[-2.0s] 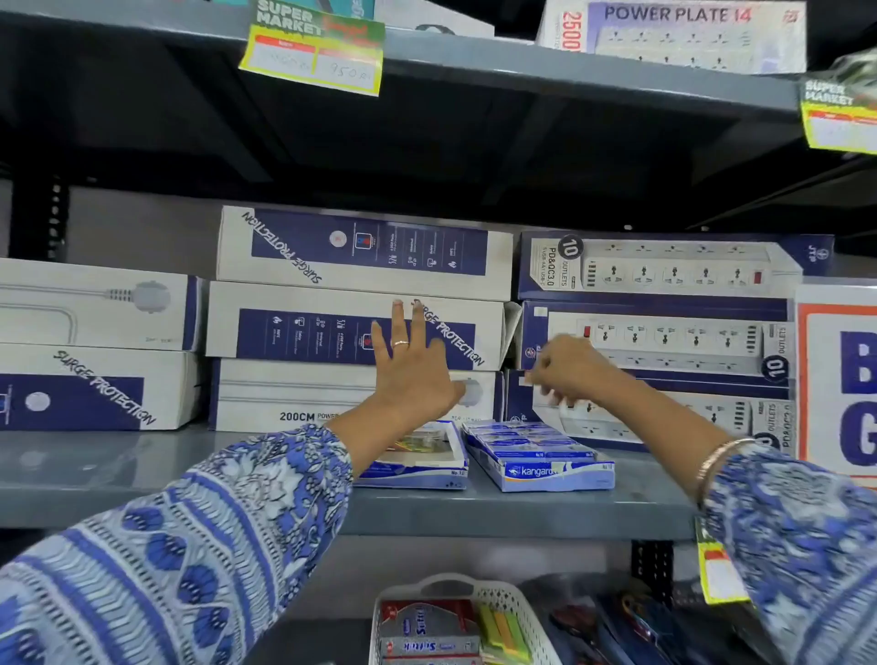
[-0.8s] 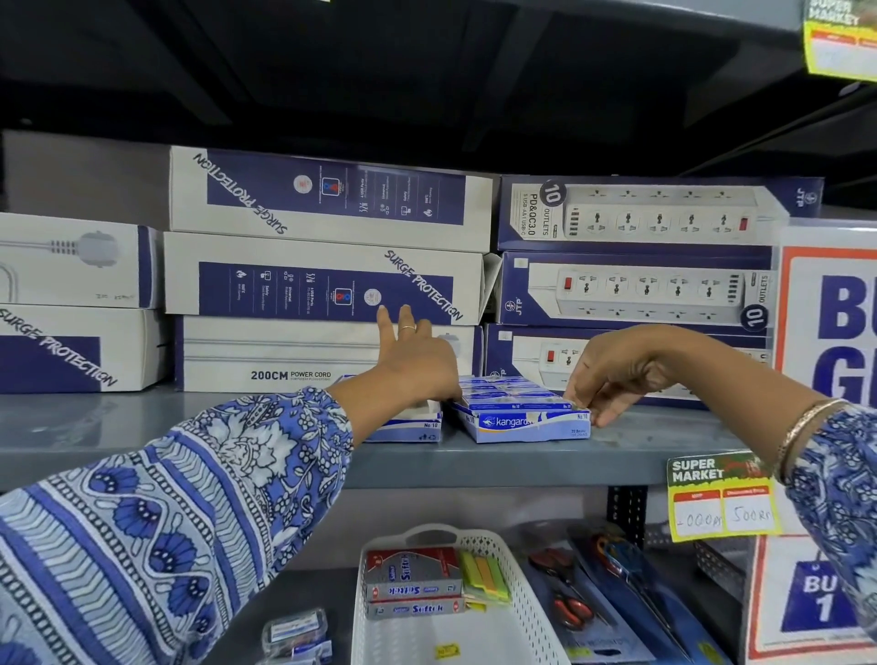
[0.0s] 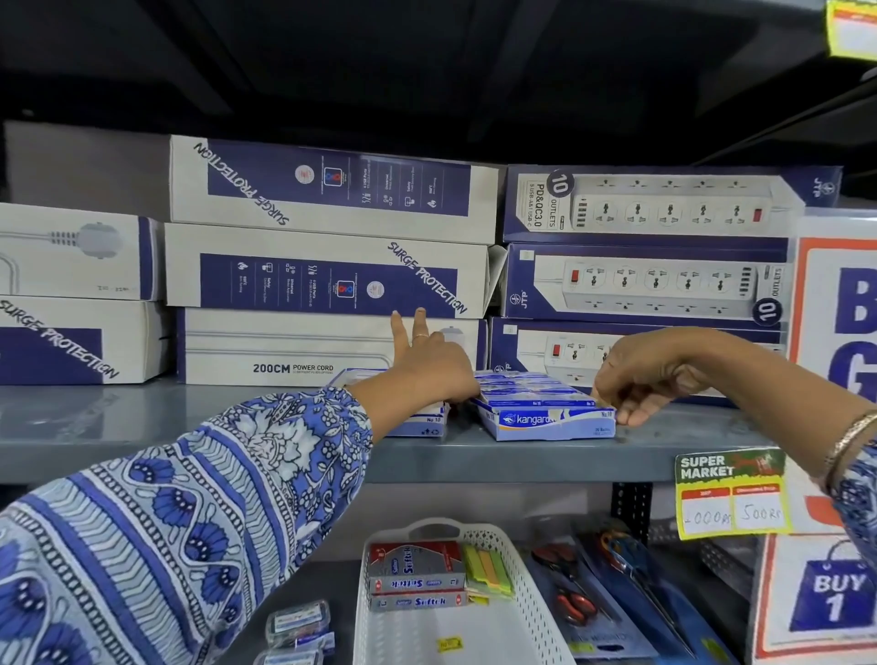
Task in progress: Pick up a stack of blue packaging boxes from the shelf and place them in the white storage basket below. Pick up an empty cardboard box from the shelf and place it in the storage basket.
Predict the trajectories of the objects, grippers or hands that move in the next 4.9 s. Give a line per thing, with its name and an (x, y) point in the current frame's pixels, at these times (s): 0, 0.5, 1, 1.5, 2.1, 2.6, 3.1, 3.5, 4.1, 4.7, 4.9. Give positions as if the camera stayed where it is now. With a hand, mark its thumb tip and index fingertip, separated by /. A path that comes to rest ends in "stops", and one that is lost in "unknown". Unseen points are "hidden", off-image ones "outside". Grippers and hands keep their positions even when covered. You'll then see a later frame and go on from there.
blue Kangaro carton of staple boxes: (539, 407) (549, 411) (634, 512) outside (506, 644) outside (503, 662) outside stops
open blue-edged cardboard tray with a clip case: (418, 420) (418, 420) (418, 420) (418, 420) (418, 420) (418, 420) (418, 420) (418, 420) (418, 420) (387, 403) (388, 403)
left hand: (468, 382)/(448, 381) (470, 380)/(463, 366) (504, 422)/(488, 425) (470, 594)/(457, 619) (448, 606)/(450, 575) (450, 663)/(446, 664) (452, 657)/(449, 662) (460, 619)/(440, 612) (441, 541)/(426, 531) (343, 367)/(313, 358) (345, 374)/(315, 361)
right hand: (603, 406)/(604, 411) (610, 405)/(614, 419) (720, 474)/(714, 502) outside (555, 642)/(558, 651) outside/(535, 636) outside/(534, 645) (545, 605)/(533, 588) (502, 505)/(533, 528) (439, 389)/(443, 377) (442, 390)/(447, 374)

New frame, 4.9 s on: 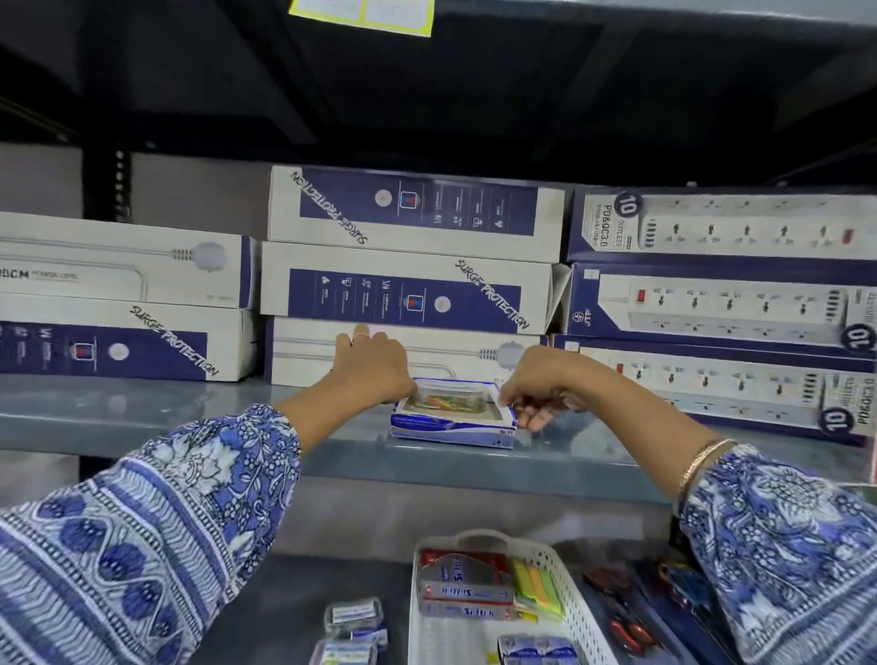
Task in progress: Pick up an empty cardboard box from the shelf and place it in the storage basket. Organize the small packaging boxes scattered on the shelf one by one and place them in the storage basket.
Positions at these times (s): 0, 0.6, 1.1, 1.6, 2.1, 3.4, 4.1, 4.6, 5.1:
open blue-edged cardboard tray with a clip case: (454, 413) (417, 427) outside outside (471, 650) outside outside stops
left hand: (414, 383)/(386, 370) (340, 394)/(310, 409) (235, 654)/(229, 623) (355, 662)/outside (431, 625)/(414, 620) (439, 655)/(416, 642) outside outside outside
right hand: (506, 403)/(513, 388) (470, 403)/(488, 412) (448, 611)/(450, 613) outside/(480, 655) (521, 644)/(515, 630) outside/(506, 663) outside outside outside/(365, 664)

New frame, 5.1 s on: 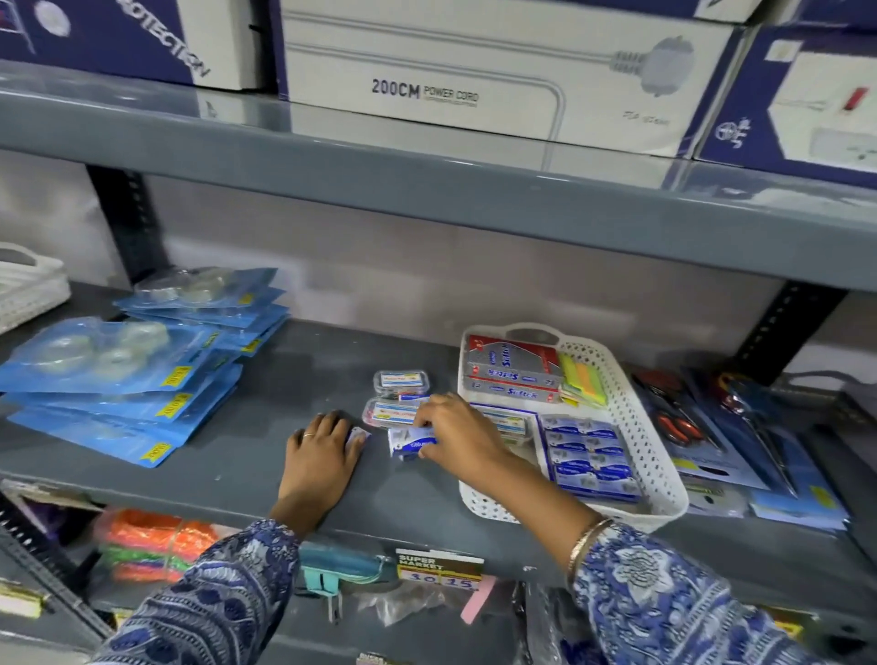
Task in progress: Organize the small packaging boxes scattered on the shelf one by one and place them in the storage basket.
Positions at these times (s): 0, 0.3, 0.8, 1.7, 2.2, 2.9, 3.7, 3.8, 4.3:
small blue staple box: (411, 440) (576, 446) (583, 493) hidden hidden hidden hidden hidden hidden
small blue staple box: (414, 444) (414, 444) (414, 444) (414, 444) (405, 447) (524, 395) (610, 488) stops
left hand: (360, 433)/(349, 434) (362, 444)/(348, 434) (364, 447)/(350, 438) stops
right hand: (424, 444)/(417, 422) (587, 465)/(581, 445) (601, 503)/(594, 489) (433, 422)/(418, 413) (419, 438)/(404, 419) (540, 415)/(527, 398) (628, 507)/(622, 503) (631, 506)/(624, 503) (634, 498)/(628, 507)

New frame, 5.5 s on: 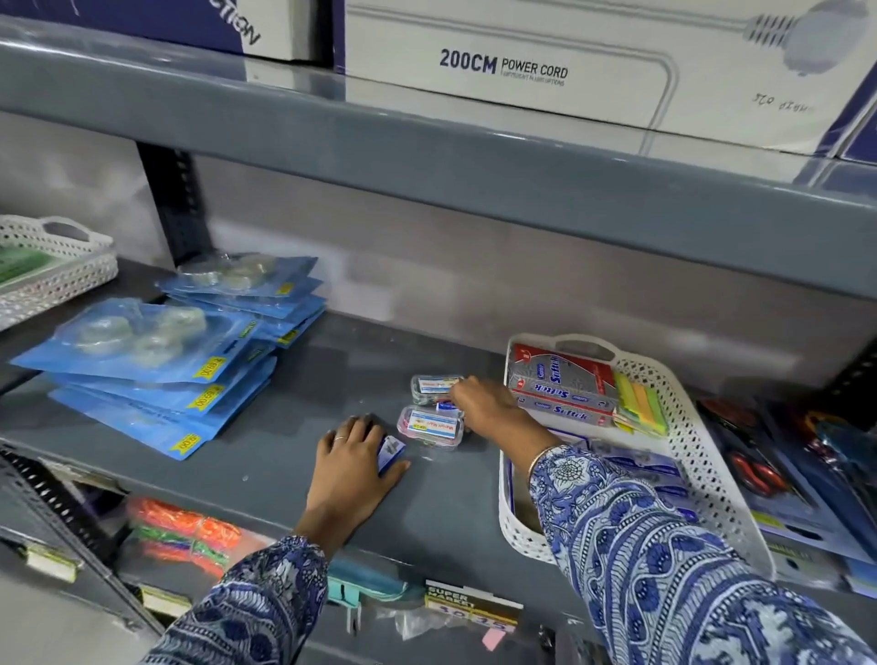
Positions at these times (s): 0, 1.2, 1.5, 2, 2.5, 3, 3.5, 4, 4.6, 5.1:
small blue staple box: (448, 407) (639, 539) (632, 539) hidden hidden hidden hidden hidden hidden hidden
small blue staple box: (389, 451) (389, 451) (389, 451) (389, 451) (385, 454) (435, 422) (642, 471) (681, 546) (682, 552) hidden
left hand: (407, 458)/(384, 433) (399, 461)/(384, 440) (402, 460)/(386, 439) (408, 463)/(376, 438) (407, 465)/(375, 421) (407, 467)/(373, 420) (449, 474)/(413, 437) (442, 481)/(413, 454) (443, 479)/(413, 452) (449, 474)/(417, 446)
right hand: (467, 407)/(462, 397) (675, 551)/(656, 532) (661, 552)/(647, 536) (444, 427)/(424, 420) (403, 447)/(383, 435) (461, 418)/(443, 398) (660, 491)/(648, 457) (711, 561)/(697, 536) (710, 556)/(698, 537) (623, 445)/(610, 447)

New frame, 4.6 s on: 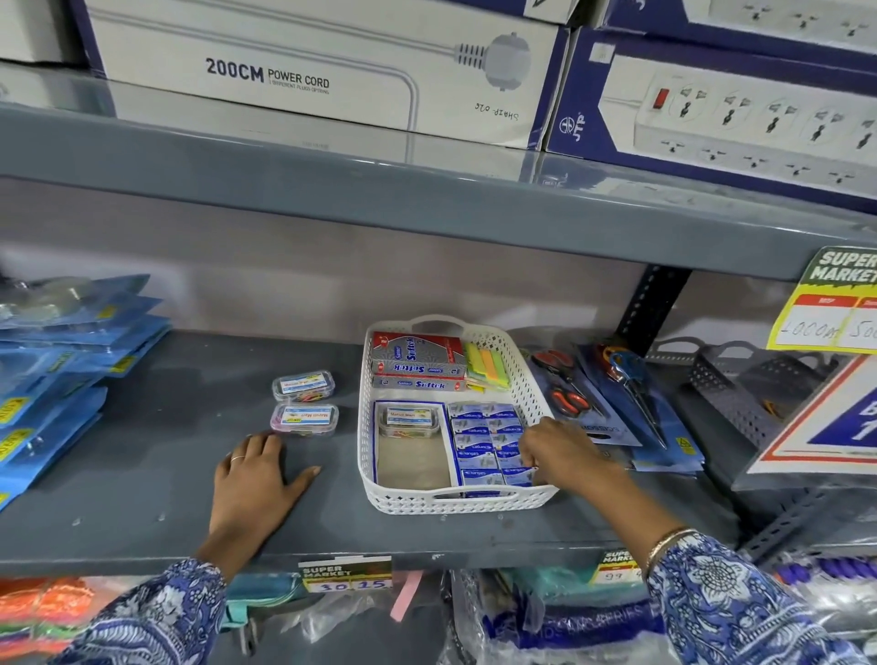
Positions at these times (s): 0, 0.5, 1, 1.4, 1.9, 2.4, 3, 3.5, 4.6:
clear plastic case of clips: (303, 385) (303, 385) (306, 387) (303, 383) (402, 378) (409, 448) (411, 443) (419, 443) (419, 443)
clear plastic case of pink clips: (304, 418) (304, 418) (304, 418) (304, 418) (304, 418) (304, 418) (304, 418) (312, 418) (425, 469)
left hand: (313, 470)/(280, 451) (315, 462)/(283, 445) (317, 469)/(286, 455) (317, 463)/(285, 444) (318, 465)/(284, 446) (316, 466)/(285, 442) (314, 464)/(282, 437) (306, 435)/(305, 397) (423, 477)/(427, 443)
right hand: (536, 471)/(528, 459) (461, 399)/(452, 403) (324, 387)/(308, 360) (319, 390)/(309, 366) (410, 395)/(407, 363) (421, 464)/(414, 428) (424, 455)/(422, 420) (496, 418)/(506, 392) (516, 437)/(531, 407)

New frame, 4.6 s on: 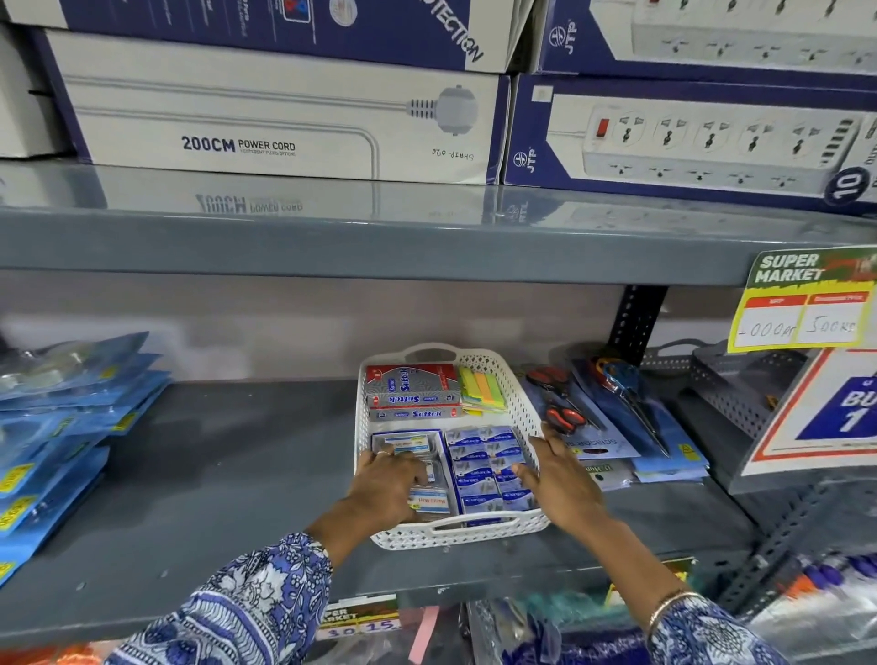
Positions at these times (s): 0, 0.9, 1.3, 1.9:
open blue-edged cardboard tray with a clip case: (417, 476) (415, 476) (416, 475) (412, 453)
clear plastic case of clips: (426, 473) (426, 473) (419, 473) (415, 448)
clear plastic case of pink clips: (426, 500) (425, 502) (422, 503) (417, 474)
left hand: (424, 508)/(426, 473) (416, 505)/(416, 459) (413, 503)/(409, 448) (408, 488)/(400, 423)
right hand: (513, 460)/(526, 427) (490, 475)/(494, 430) (459, 498)/(445, 503) (436, 488)/(436, 467)

